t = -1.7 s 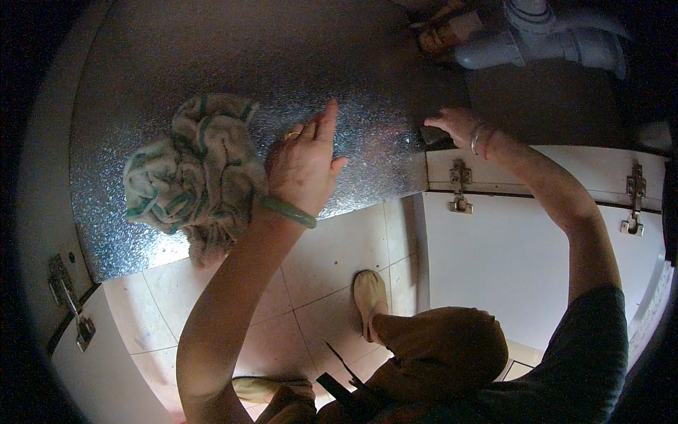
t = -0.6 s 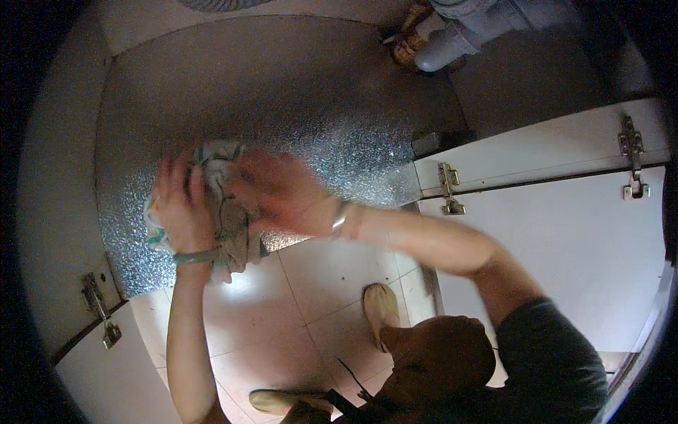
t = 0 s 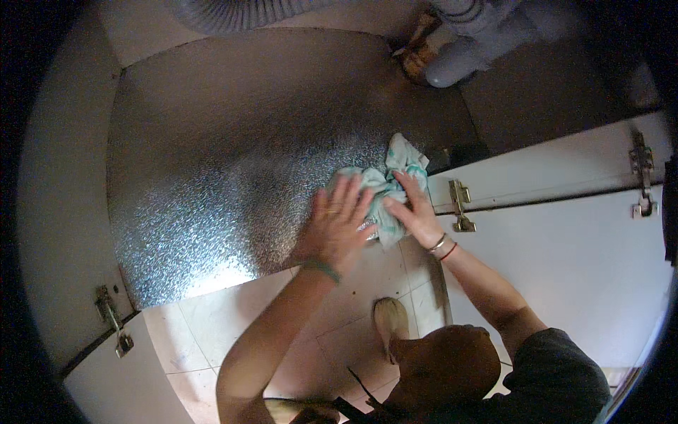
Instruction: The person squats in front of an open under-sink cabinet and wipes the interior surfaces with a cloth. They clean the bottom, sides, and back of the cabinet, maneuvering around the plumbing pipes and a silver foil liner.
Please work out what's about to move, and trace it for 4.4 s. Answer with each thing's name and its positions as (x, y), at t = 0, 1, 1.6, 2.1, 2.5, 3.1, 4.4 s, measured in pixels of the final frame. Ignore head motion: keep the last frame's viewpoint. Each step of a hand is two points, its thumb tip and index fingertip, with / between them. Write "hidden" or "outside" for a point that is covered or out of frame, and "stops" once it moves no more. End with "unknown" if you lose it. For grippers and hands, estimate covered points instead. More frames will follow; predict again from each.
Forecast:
white cloth with green stripes: (389, 191) (339, 174) (431, 121) (430, 109) (321, 159) (392, 117) (211, 123)
left hand: (368, 227)/(363, 189) (326, 238)/(313, 187) (353, 188)/(336, 148) (360, 189)/(339, 145) (313, 202)/(292, 148) (271, 197)/(238, 148) (251, 211)/(227, 166)
right hand: (386, 199)/(390, 173) (327, 144)/(318, 129) (428, 82)/(433, 75) (419, 82)/(429, 74) (291, 172)/(295, 139) (376, 122)/(388, 98) (215, 154)/(196, 142)

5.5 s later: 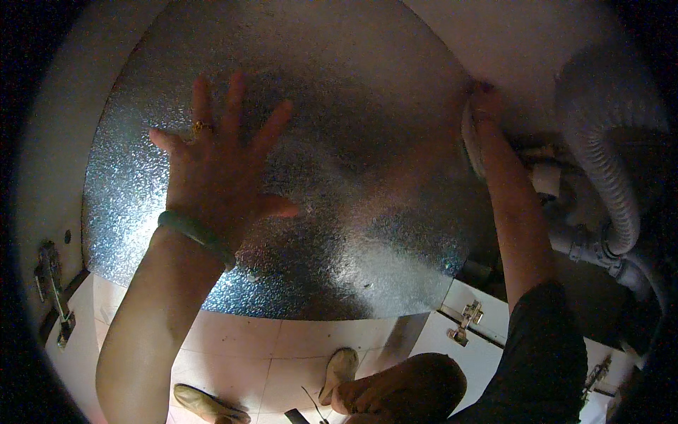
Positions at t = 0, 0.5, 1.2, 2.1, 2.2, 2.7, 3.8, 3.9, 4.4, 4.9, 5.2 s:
white cloth with green stripes: (472, 140) (476, 136) (476, 149) (477, 154) (473, 150) (473, 138) (475, 144) (466, 134) (455, 122) (465, 134) (466, 139)
left hand: (283, 198)/(284, 105) (292, 193)/(291, 104) (300, 188)/(298, 101) unknown
right hand: (478, 79)/(482, 87) (480, 80)/(484, 83) (478, 89)/(481, 86) (475, 83)/(477, 78) (471, 82)/(472, 75) (471, 71)/(469, 67) (456, 68)/(457, 53) (443, 55)/(444, 42) (438, 50)/(437, 41) (465, 73)/(467, 64) (463, 75)/(467, 65)

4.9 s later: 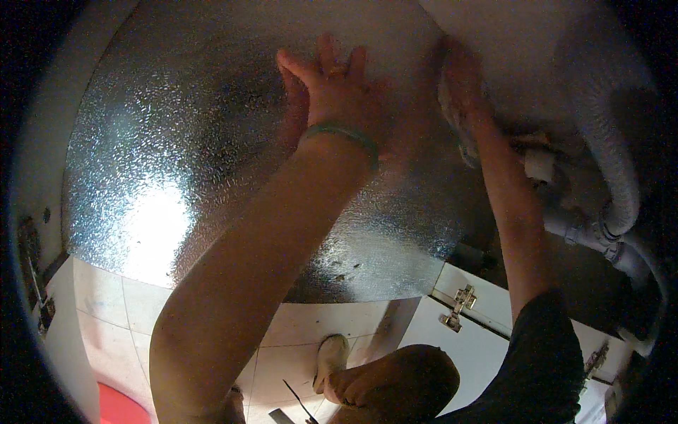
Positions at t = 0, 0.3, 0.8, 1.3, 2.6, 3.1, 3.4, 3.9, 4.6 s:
white cloth with green stripes: (457, 117) (457, 122) (460, 119) (455, 116) (462, 127) (451, 118) (463, 124) (468, 135) (458, 134)
right hand: (457, 56)/(460, 48) (455, 58)/(459, 49) (455, 58)/(451, 48) (455, 62)/(451, 52) (466, 69)/(461, 57) (461, 74)/(455, 69) (467, 78)/(463, 68) (474, 83)/(470, 76) (455, 67)/(454, 58)

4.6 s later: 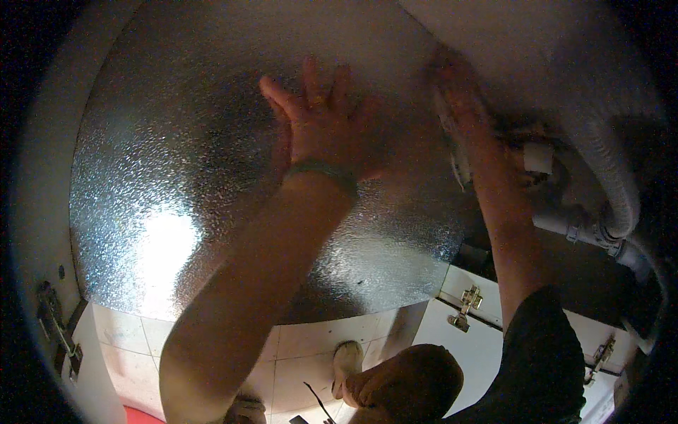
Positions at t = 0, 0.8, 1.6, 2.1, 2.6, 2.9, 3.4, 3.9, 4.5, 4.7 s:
white cloth with green stripes: (453, 132) (437, 105) (446, 116) (434, 110) (431, 101) (383, 41) (386, 47) (352, 51) (363, 33) (339, 19)
right hand: (444, 65)/(442, 56) (419, 48)/(421, 29) (440, 69)/(435, 54) (419, 60)/(412, 43) (407, 46)/(398, 34) outside (343, 16)/(327, 9) (305, 68)/(295, 38) outside outside

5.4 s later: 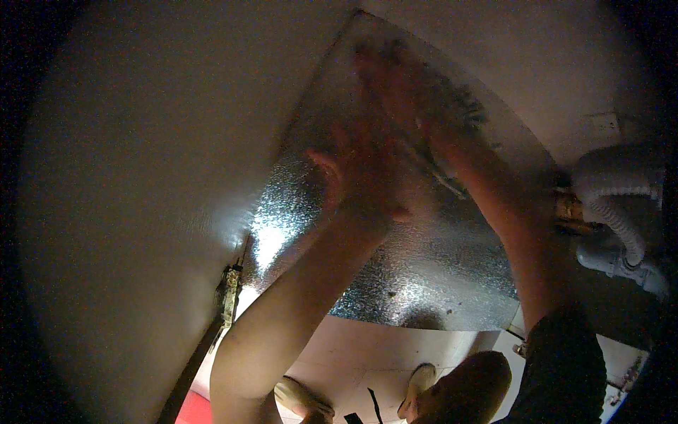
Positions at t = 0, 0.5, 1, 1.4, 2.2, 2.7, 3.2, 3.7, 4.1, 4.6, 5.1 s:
white cloth with green stripes: (436, 111) (425, 89) (425, 84) (427, 87) (362, 148) (371, 134) (373, 138) (340, 256) (397, 268) (341, 270) (282, 258)
left hand: (396, 210)/(382, 134) (403, 185)/(391, 113) (399, 172)/(384, 112) (396, 175)/(381, 120) (371, 294)/(362, 252) (363, 270)/(334, 202) (357, 292)/(348, 252) (327, 324)/(321, 316) (344, 297)/(323, 255) (313, 268)/(320, 238) (325, 295)/(317, 268)
right hand: (370, 81)/(369, 63) (371, 57)/(368, 44) (361, 57)/(353, 44) (361, 55)/(352, 43) (315, 193)/(290, 177) (314, 154)/(297, 139) (316, 150)/(309, 132) (295, 325)/(285, 320) (434, 271)/(419, 219) (363, 297)/(374, 275) (189, 305)/(175, 248)

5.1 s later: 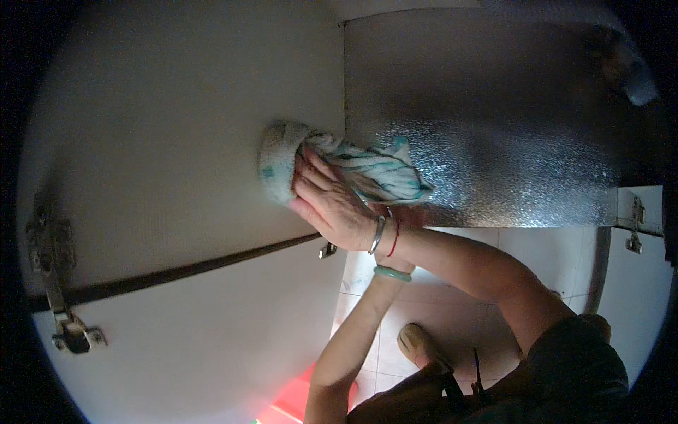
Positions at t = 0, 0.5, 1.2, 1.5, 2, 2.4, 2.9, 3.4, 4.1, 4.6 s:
white cloth with green stripes: (339, 164) (350, 180) (369, 142) (365, 162) (372, 156) (367, 155) (381, 177) (417, 191) (389, 156) (393, 161)
left hand: (419, 223)/(409, 205) (422, 226)/(408, 200) (436, 234)/(408, 200) (418, 231)/(397, 208) (437, 224)/(400, 194) (437, 237)/(400, 203) (428, 251)/(416, 225) (386, 232)/(376, 225) (395, 231)/(374, 211) (399, 283)/(386, 265)
right hand: (293, 204)/(281, 170) (311, 193)/(293, 178) (337, 91)/(338, 87) (326, 157)/(328, 155) (342, 121)/(339, 116) (339, 139)/(336, 130) (348, 194)/(333, 179) (421, 227)/(401, 218) (355, 192)/(356, 174) (377, 194)/(371, 179)

